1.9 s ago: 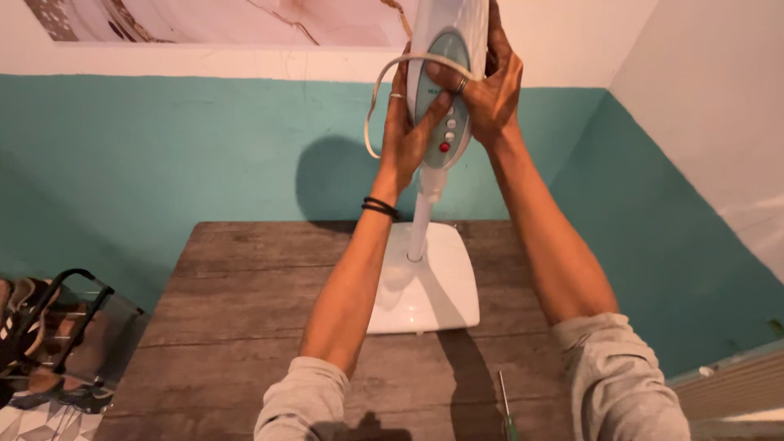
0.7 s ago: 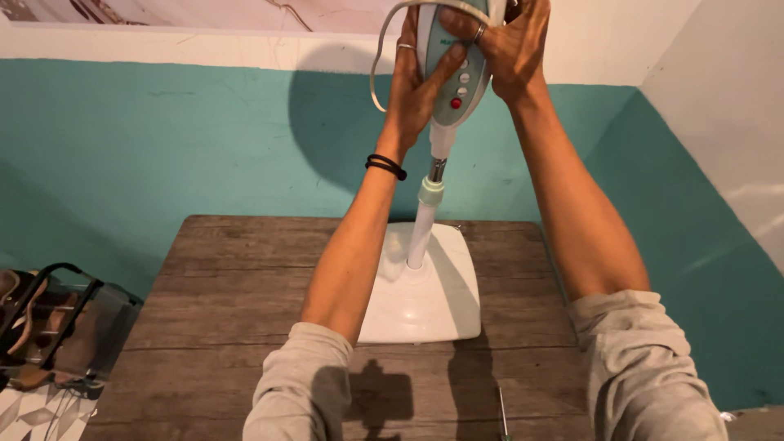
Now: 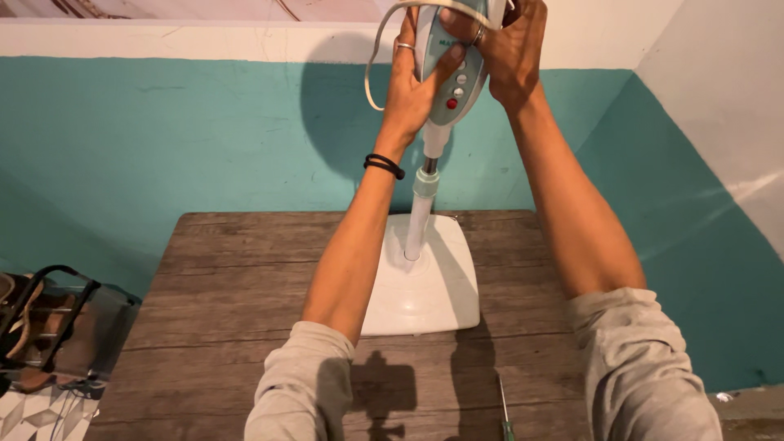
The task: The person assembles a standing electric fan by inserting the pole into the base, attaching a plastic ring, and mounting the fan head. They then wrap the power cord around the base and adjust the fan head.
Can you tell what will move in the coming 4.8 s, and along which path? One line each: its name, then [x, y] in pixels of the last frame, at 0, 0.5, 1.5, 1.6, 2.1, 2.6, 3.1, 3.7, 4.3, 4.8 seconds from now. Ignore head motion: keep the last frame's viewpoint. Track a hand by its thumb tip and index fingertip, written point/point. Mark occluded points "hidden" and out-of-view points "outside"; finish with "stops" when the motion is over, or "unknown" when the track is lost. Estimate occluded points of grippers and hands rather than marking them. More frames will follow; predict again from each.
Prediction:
white fan head with control column and wire grille: [453, 51] [456, 49] [452, 50] [452, 50] [452, 55] [456, 58] [451, 59] [447, 60] [444, 66] [443, 75]
white power cord: [372, 55] [372, 55] [375, 68] [374, 68] [394, 73] [406, 90] [380, 122] [379, 133] stops
left hand: [460, 55]/outside [462, 57]/[418, 2] [454, 84]/[410, 33] [452, 87]/[410, 36] [430, 116]/[404, 78] [428, 124]/[402, 98] [455, 103]/[400, 59] [477, 88]/[403, 30] [468, 92]/[405, 35] [470, 103]/[400, 47]
right hand: [448, 17]/[465, 2] [451, 22]/outside [451, 65]/[482, 13] [453, 70]/[482, 24] [442, 125]/[464, 90] [428, 172]/[455, 111] [469, 120]/[459, 116] [554, 9]/outside [441, 29]/outside [472, 84]/outside

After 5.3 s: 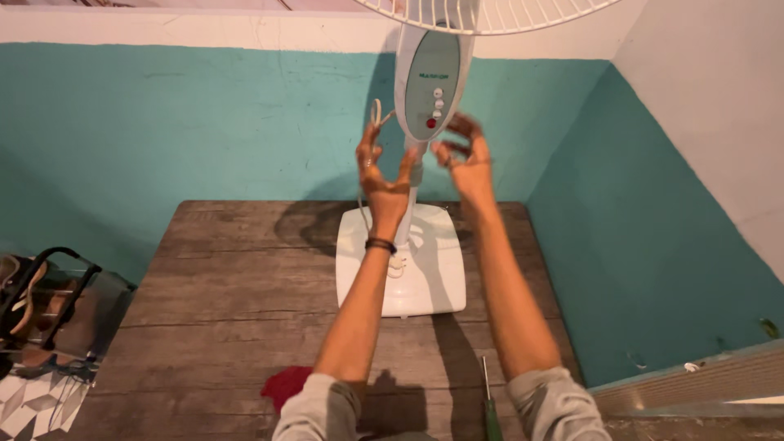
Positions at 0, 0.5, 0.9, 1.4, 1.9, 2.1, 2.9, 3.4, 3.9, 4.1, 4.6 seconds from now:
white power cord: [363, 202] [363, 202] [374, 188] [402, 185] [367, 195] [365, 197] [330, 212] [373, 207] stops
left hand: [414, 154]/[370, 125] [390, 239]/[361, 221] [389, 228]/[362, 211] [414, 247]/[404, 239] [372, 199]/[379, 208] [372, 200]/[379, 208] [339, 214]/[332, 208] [397, 311]/[374, 280] [373, 324]/[376, 298] [376, 326]/[376, 305] [378, 315]/[379, 297]
right hand: [433, 147]/[455, 114] [399, 250]/[406, 233] [391, 281]/[392, 268] [406, 264]/[403, 248] [486, 248]/[483, 242] [507, 244]/[502, 244] [464, 266]/[456, 268] [412, 300]/[432, 262] [415, 313]/[435, 267] stops

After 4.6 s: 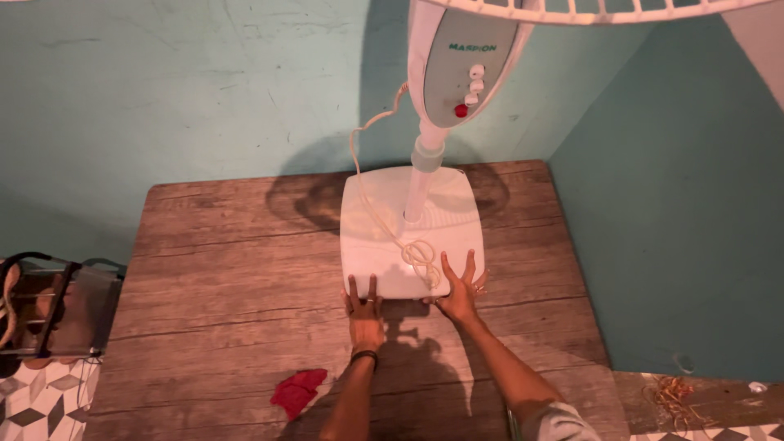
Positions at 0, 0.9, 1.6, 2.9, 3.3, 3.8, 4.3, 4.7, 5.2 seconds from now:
white fan head with control column and wire grille: [470, 44] [470, 44] [470, 44] [470, 44] outside outside outside outside outside
white square fan base with pole: [413, 232] [424, 258] stops
left hand: [380, 312]/[379, 292] [354, 239]/[353, 232] [125, 331]/[87, 282] unknown
right hand: [424, 306]/[442, 256] [448, 225]/[455, 204] [745, 267]/outside [590, 34]/outside [493, 5]/outside [539, 11]/outside [485, 59]/outside [496, 113]/outside [491, 230]/[534, 169]

